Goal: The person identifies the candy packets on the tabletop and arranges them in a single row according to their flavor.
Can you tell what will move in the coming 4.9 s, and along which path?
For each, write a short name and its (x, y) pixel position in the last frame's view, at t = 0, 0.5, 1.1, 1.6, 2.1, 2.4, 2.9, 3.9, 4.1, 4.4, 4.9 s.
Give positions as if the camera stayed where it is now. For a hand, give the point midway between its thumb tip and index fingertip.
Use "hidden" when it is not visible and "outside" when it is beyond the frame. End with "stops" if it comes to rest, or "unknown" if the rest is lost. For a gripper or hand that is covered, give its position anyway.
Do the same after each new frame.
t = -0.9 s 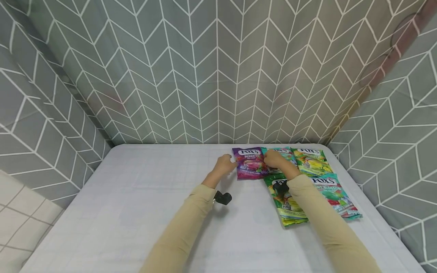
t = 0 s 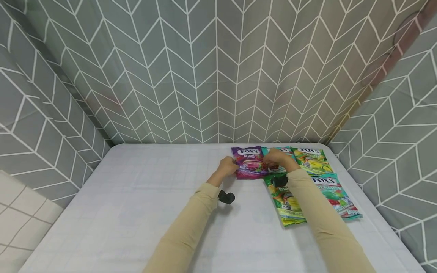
purple Fox's Berries candy packet: (249, 163) (249, 163) (246, 161) (237, 160) (234, 162) (234, 163) (234, 163) (234, 163) (233, 163) stops
left hand: (236, 169) (235, 169) (234, 163) (224, 161) (218, 163) (218, 166) (219, 168) (220, 168) (219, 168) (218, 168) (216, 170)
right hand: (264, 162) (264, 164) (256, 158) (250, 157) (245, 158) (246, 159) (243, 162) (243, 162) (242, 162) (241, 161) (239, 164)

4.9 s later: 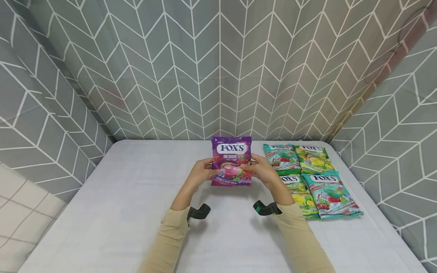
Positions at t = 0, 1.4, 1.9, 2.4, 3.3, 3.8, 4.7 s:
purple Fox's Berries candy packet: (231, 161) (154, 168) stops
left hand: (217, 167) (135, 173) (134, 172) (135, 171) (128, 161) (167, 148) (260, 185)
right hand: (240, 161) (161, 171) (160, 175) (162, 178) (167, 181) (196, 177) (286, 179)

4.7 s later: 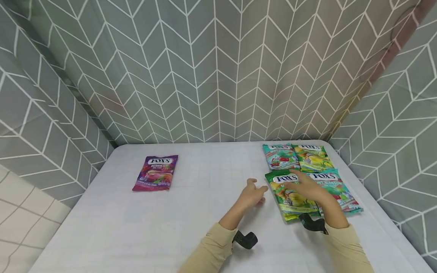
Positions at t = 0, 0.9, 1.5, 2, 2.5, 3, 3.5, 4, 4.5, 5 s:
green-yellow Fox's Spring Tea candy packet: (292, 195) (292, 194) (291, 195) (290, 194) (283, 186) (264, 178) (242, 164) (240, 165) stops
left hand: (260, 185) (279, 200) (277, 200) (276, 200) (268, 191) (250, 178) (227, 166) (225, 164) (225, 167) (223, 168)
right hand: (286, 178) (305, 187) (306, 193) (301, 189) (296, 179) (277, 176) (257, 157) (253, 161) (250, 165) (248, 165)

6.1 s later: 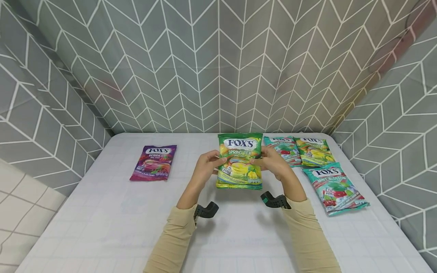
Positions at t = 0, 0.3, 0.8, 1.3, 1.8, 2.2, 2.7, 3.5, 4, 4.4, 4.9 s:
green-yellow Fox's Spring Tea candy packet: (240, 161) (240, 161) (239, 162) (239, 162) (236, 161) (232, 160) (216, 160) (188, 161) stops
left hand: (224, 160) (225, 159) (225, 157) (225, 158) (220, 159) (215, 157) (199, 160) (169, 161) stops
right hand: (250, 158) (250, 160) (248, 159) (248, 159) (246, 159) (242, 156) (225, 157) (196, 159) (197, 160) (201, 154) (199, 159)

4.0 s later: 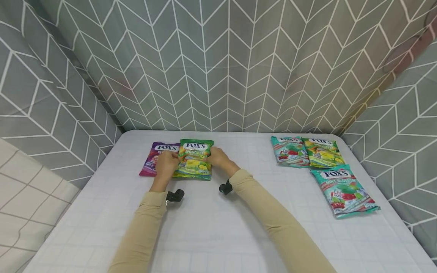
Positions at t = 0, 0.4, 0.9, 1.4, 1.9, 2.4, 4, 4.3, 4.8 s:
green-yellow Fox's Spring Tea candy packet: (324, 152) (324, 152) (324, 152) (324, 152) (324, 152) (324, 152) (324, 150) (326, 150) (317, 146)
left hand: (176, 160) (176, 160) (176, 160) (175, 159) (175, 158) (197, 149) unknown
right hand: (204, 158) (208, 152) (206, 157) (207, 156) (209, 161) (241, 158) (343, 155) (346, 153) (338, 143)

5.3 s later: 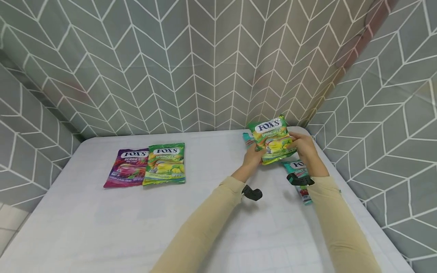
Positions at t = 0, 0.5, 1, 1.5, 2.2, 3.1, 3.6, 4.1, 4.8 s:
green-yellow Fox's Spring Tea candy packet: (272, 140) (257, 142) (243, 145) (229, 145) (223, 147) (221, 149) (208, 152) (198, 157) (199, 161)
left hand: (262, 144) (246, 147) (231, 149) (216, 149) (210, 152) (207, 154) (192, 156) (184, 162) (183, 157)
right hand: (288, 138) (268, 142) (256, 143) (238, 144) (231, 146) (229, 150) (216, 153) (206, 157) (208, 156)

